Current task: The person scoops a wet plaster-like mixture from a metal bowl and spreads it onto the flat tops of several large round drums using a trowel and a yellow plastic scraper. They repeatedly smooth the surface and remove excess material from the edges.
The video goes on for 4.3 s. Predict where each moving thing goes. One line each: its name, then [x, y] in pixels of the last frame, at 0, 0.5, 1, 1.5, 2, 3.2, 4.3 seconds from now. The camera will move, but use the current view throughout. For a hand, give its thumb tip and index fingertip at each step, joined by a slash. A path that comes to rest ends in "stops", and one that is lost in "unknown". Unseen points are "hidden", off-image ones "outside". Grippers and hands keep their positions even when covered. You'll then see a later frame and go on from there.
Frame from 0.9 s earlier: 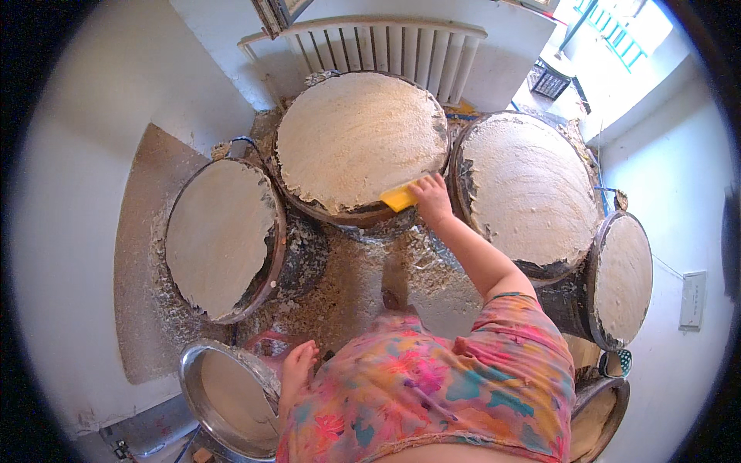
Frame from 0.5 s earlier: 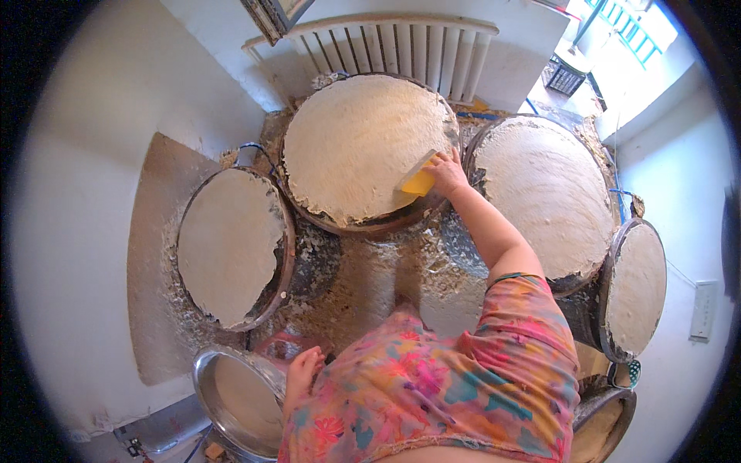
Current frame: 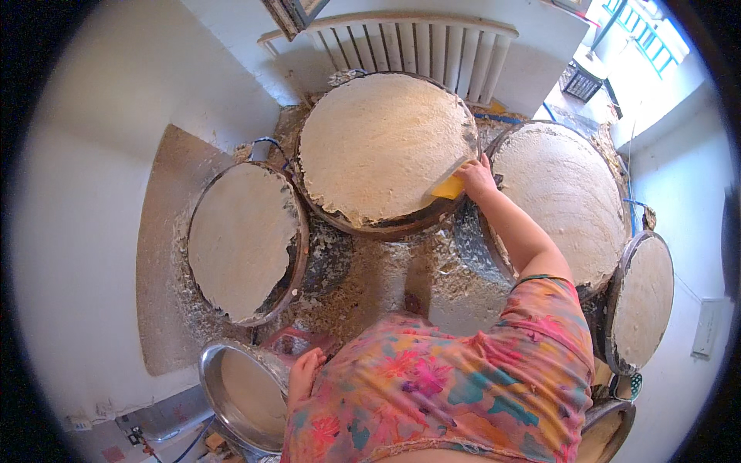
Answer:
yellow plastic scraper: [452, 183] [431, 195] [411, 255] [417, 261] [434, 248] [444, 257] [364, 243]
small strip of dried batter: hidden hidden hidden [366, 274] [328, 267] hidden hidden
left hand: [313, 355]/[317, 349] [323, 340]/[329, 336] [367, 275]/[360, 266] [354, 264]/[353, 264] [314, 261]/[315, 261] [320, 253]/[321, 252] [323, 352]/[329, 351]
right hand: [467, 183]/[457, 177] [445, 209]/[439, 199] [415, 279]/[403, 262] [420, 284]/[408, 268] [436, 269]/[427, 251] [446, 274]/[439, 261] [383, 241]/[373, 229]

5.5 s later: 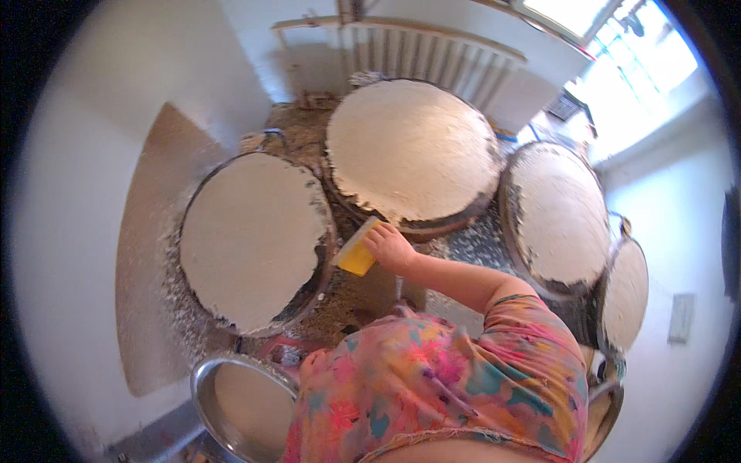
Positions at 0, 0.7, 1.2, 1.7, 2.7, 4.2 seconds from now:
yellow plastic scraper: [358, 250] [483, 198] [485, 136] [469, 124] [447, 91] [414, 235]
left hand: [322, 355]/[325, 352] [330, 319]/[333, 318] [338, 305]/[339, 307] [343, 302]/[342, 305] [360, 320]/[362, 323] unknown
right hand: [377, 248]/[370, 235] [495, 197]/[492, 187] [501, 140]/[500, 137] [488, 128]/[485, 124] [454, 99]/[460, 101] [422, 234]/[421, 229]

